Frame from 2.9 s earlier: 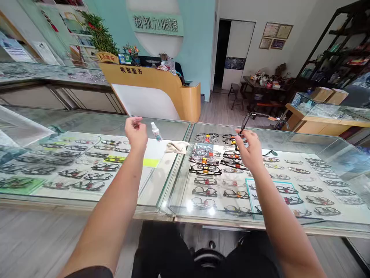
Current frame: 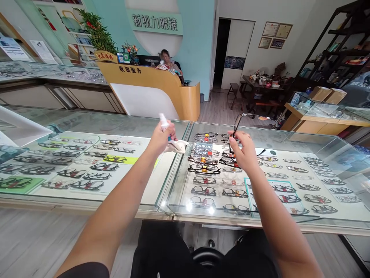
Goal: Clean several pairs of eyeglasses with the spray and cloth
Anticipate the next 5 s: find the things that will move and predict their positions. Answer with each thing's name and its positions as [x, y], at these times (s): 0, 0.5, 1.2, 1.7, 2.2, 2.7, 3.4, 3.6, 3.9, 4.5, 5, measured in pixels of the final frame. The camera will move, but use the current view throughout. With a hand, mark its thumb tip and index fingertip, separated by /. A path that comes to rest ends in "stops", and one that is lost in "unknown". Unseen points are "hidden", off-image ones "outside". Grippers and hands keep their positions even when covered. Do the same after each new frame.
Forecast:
black-framed eyeglasses: [246, 124] [233, 136] [227, 141] [226, 142] [225, 142] [215, 148] [224, 144] stops
small white spray bottle: [166, 126] [199, 137] [198, 139] [198, 142] [202, 142] [200, 145] [205, 152] [207, 154] [204, 149] [174, 130] [153, 133]
left hand: [176, 124]/[170, 126] [207, 138]/[202, 137] [207, 139]/[203, 140] [194, 131]/[202, 145] [201, 135]/[208, 141] [202, 136]/[202, 149] [211, 143]/[207, 157] [215, 148]/[206, 159] [207, 139]/[207, 155] [170, 115]/[179, 127] [160, 132]/[156, 131]
right hand: [230, 139]/[226, 137] [228, 138]/[222, 140] [222, 141]/[216, 149] [222, 142]/[216, 151] [221, 143]/[214, 151] [213, 150]/[207, 158] [221, 142]/[214, 149] [221, 142]/[213, 149] [222, 141]/[215, 149] stops

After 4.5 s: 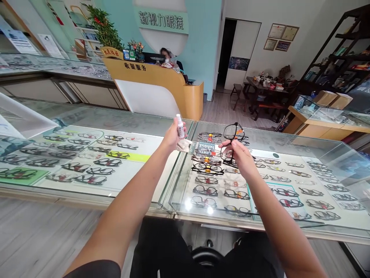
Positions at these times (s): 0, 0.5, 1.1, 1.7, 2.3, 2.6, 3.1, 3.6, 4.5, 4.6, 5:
black-framed eyeglasses: [232, 142] [231, 143] [233, 142] [235, 142] [233, 141] [238, 127] [240, 107] [233, 112] [227, 117] [225, 117] [221, 119]
small white spray bottle: [180, 128] [158, 130] [160, 128] [162, 126] stops
cream cleaning cloth: [183, 145] [183, 145] [183, 145] [183, 143] [189, 132] [212, 118] [226, 85] [232, 76] [246, 89] [240, 93] [236, 94]
left hand: [176, 113]/[184, 125] [164, 129]/[161, 128] [171, 124]/[166, 116] [184, 137]/[180, 140] [185, 122]/[176, 125] [203, 110]/[200, 111] [207, 97]/[208, 90] [208, 95]/[202, 94] [214, 90]/[216, 111] [222, 97]/[215, 102] [225, 103]/[210, 101]
right hand: [231, 141]/[223, 145] [230, 142]/[222, 147] [231, 141]/[223, 146] [232, 141]/[223, 146] [231, 141]/[222, 147] [236, 127]/[225, 138] [239, 104]/[227, 114] [233, 107]/[222, 116] [223, 114]/[215, 125] [220, 117]/[213, 128] [215, 121]/[210, 131]

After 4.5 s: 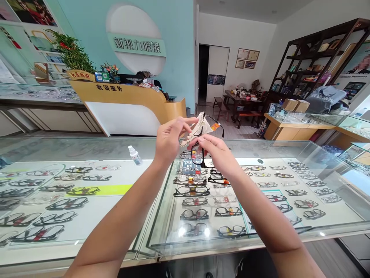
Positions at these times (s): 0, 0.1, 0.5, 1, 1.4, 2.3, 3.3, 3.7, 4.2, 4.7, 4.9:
black-framed eyeglasses: [201, 139] [200, 139] [197, 142] [196, 141] [199, 140] [197, 150] [199, 139] [199, 141] [200, 140] stops
cream cleaning cloth: [196, 129] [196, 129] [194, 129] [197, 132] [198, 130] [200, 138] [198, 127] [197, 130] [196, 131] [197, 132] [197, 129]
left hand: [183, 116]/[191, 134] [194, 121]/[189, 125] [197, 126]/[184, 124] [196, 125]/[192, 133] [197, 130]/[188, 147] [201, 141]/[198, 145] [200, 129]/[200, 125] [205, 134]/[198, 130] [198, 129]/[198, 131] [198, 127]/[200, 135] [196, 122]/[199, 132]
right hand: [197, 137]/[190, 149] [194, 140]/[189, 151] [190, 145]/[187, 155] [190, 143]/[185, 154] [196, 138]/[189, 149] [214, 126]/[215, 135] [196, 138]/[196, 143] [195, 143]/[192, 142] [197, 138]/[196, 146] [199, 138]/[198, 145] [201, 134]/[200, 143]

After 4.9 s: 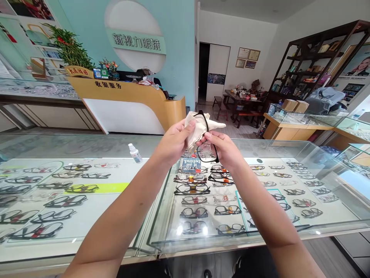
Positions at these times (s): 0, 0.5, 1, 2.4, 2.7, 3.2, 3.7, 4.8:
black-framed eyeglasses: [205, 137] [201, 140] [204, 137] [205, 137] [200, 140] [218, 125] [220, 124] [217, 126]
cream cleaning cloth: [199, 127] [199, 129] [197, 130] [199, 127] [195, 131] [203, 139] [206, 142] [206, 134]
left hand: [198, 120]/[201, 131] [208, 132]/[200, 132] [200, 123]/[199, 137] [206, 133]/[202, 127] [193, 115]/[196, 132] [203, 126]/[204, 140] [201, 127]/[211, 142] [201, 122]/[218, 125]
right hand: [204, 132]/[202, 141] [200, 139]/[195, 143] [202, 133]/[200, 144] [204, 133]/[200, 143] [197, 136]/[195, 149] [222, 119]/[217, 126] [225, 119]/[218, 127] [220, 121]/[214, 124]

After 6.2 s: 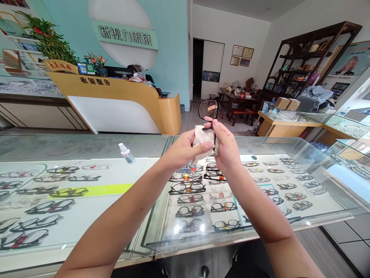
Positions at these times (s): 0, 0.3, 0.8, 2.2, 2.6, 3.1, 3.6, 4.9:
left hand: [219, 145]/[209, 143] [219, 139]/[214, 131] [211, 134]/[216, 127] [209, 132]/[212, 132] [207, 140]/[215, 129] [216, 150]/[215, 131] [210, 131]/[211, 131] [220, 145]/[215, 137]
right hand: [213, 118]/[205, 121] [213, 120]/[204, 126] [216, 119]/[208, 123] [213, 123]/[206, 131] [215, 118]/[210, 127] [214, 120]/[211, 128] [213, 123]/[206, 135] [220, 116]/[214, 126]

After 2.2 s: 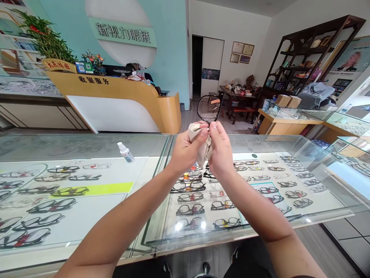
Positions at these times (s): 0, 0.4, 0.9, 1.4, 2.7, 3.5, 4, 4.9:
black-framed eyeglasses: [209, 123] [210, 123] [210, 124] [207, 123] [214, 121] [222, 113] [215, 119] [207, 131]
cream cleaning cloth: [202, 141] [202, 141] [203, 140] [201, 142] [207, 140] [181, 129] [159, 162] hidden
left hand: [208, 130]/[211, 130] [206, 138]/[214, 128] [215, 148]/[214, 129] [208, 130]/[210, 129] [218, 143]/[214, 136] [185, 116]/[182, 127] [164, 157]/[158, 155] [203, 143]/[185, 100]
right hand: [211, 120]/[205, 129] [213, 116]/[209, 125] [213, 118]/[210, 126] [211, 121]/[205, 133] [219, 113]/[213, 124] [229, 105]/[218, 118] [220, 110]/[215, 124] [209, 128]/[209, 142]

